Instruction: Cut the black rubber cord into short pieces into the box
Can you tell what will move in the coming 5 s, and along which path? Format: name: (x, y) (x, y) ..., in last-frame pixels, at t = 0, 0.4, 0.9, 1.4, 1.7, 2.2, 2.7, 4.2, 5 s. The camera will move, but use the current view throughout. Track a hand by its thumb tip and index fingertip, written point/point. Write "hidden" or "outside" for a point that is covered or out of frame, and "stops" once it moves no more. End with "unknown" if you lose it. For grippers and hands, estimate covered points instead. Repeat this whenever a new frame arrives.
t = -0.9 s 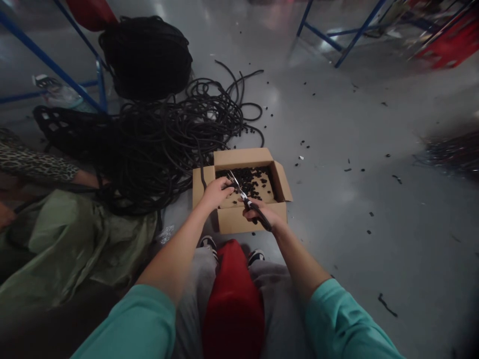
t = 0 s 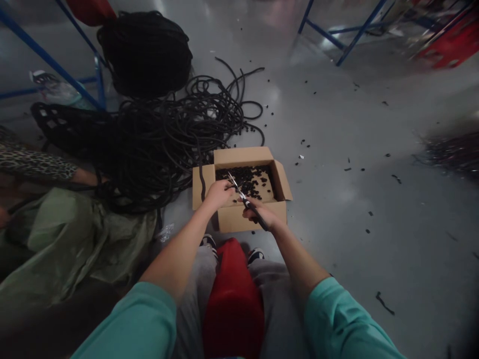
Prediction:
black-handled scissors: (245, 201) (245, 200) (245, 201) (243, 199) (243, 200) (243, 199) (252, 192) (250, 195) (243, 196)
black rubber cord: (203, 185) (201, 186) (195, 189) (195, 189) (194, 190) (195, 189) (207, 174) (192, 185) (197, 185)
left hand: (233, 189)/(234, 192) (232, 189)/(233, 190) (231, 191)/(234, 190) (231, 189)/(232, 186) (232, 191)/(233, 188) (233, 190)/(234, 187) (233, 182)/(235, 178) (222, 179)/(225, 176) (231, 184)/(232, 181)
right hand: (246, 216)/(238, 202) (245, 215)/(238, 203) (246, 216)/(238, 203) (242, 214)/(236, 201) (241, 214)/(236, 202) (241, 212)/(237, 201) (246, 203)/(246, 193) (246, 207)/(245, 199) (241, 210)/(238, 197)

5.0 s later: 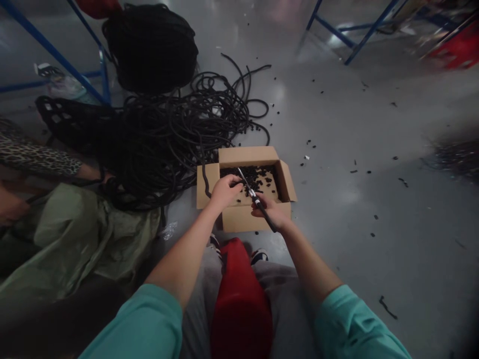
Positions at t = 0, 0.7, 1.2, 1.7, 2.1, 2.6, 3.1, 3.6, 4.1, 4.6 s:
black rubber cord: (207, 185) (211, 183) (207, 184) (204, 188) (200, 192) stops
right hand: (252, 213)/(248, 198) (253, 212)/(247, 199) (253, 214)/(246, 202) (251, 214)/(245, 203) (251, 216)/(246, 207) (248, 214)/(245, 204) (249, 215)/(247, 209) (248, 214)/(247, 208) (248, 214)/(245, 204) (250, 212)/(247, 203)

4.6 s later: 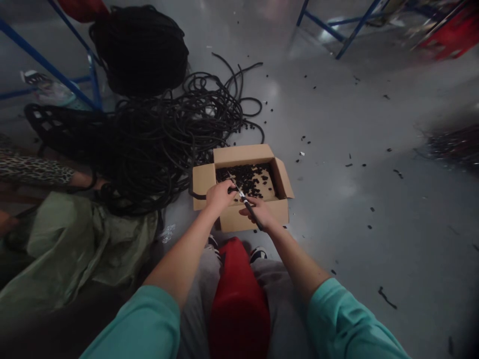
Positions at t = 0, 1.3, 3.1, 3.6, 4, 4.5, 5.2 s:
black-handled scissors: (245, 200) (264, 187) hidden (248, 199) stops
black rubber cord: (194, 194) (211, 187) (195, 194) (196, 193) (196, 192) (196, 192) (201, 187)
left hand: (235, 192)/(236, 189) (253, 208)/(250, 198) (235, 185)/(234, 185) stops
right hand: (242, 211)/(240, 203) (252, 193)/(256, 187) unknown

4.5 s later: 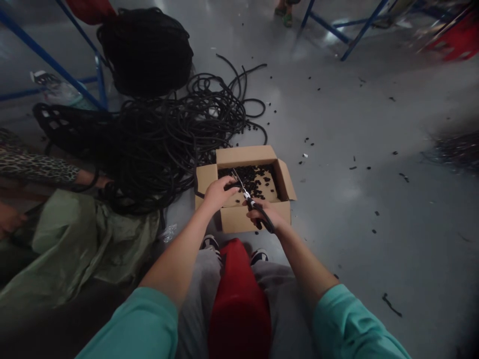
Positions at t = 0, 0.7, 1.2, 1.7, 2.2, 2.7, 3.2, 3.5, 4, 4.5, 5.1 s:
black-handled scissors: (249, 199) (250, 197) (251, 198) (250, 201) (257, 194) (253, 200) stops
black rubber cord: (198, 192) (203, 187) (205, 187) (202, 188) (208, 184) stops
left hand: (237, 189)/(238, 184) (239, 187)/(240, 184) (239, 189)/(241, 186) (237, 187)/(238, 194) (237, 188)/(236, 184) (236, 183)/(234, 183) (241, 190)/(239, 187) stops

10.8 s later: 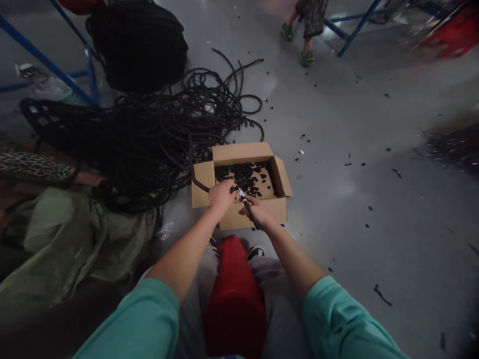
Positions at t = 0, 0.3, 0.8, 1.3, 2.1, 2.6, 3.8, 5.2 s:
black-handled scissors: (244, 199) (244, 199) (244, 199) (244, 198) (246, 198) (247, 197) (246, 196) (257, 188)
right hand: (241, 211)/(238, 203) (243, 211)/(240, 204) (244, 213)/(239, 204) (242, 212)/(237, 201) (245, 212)/(240, 202) (245, 210)/(239, 200) (246, 210)/(240, 201) (246, 197)/(249, 187)

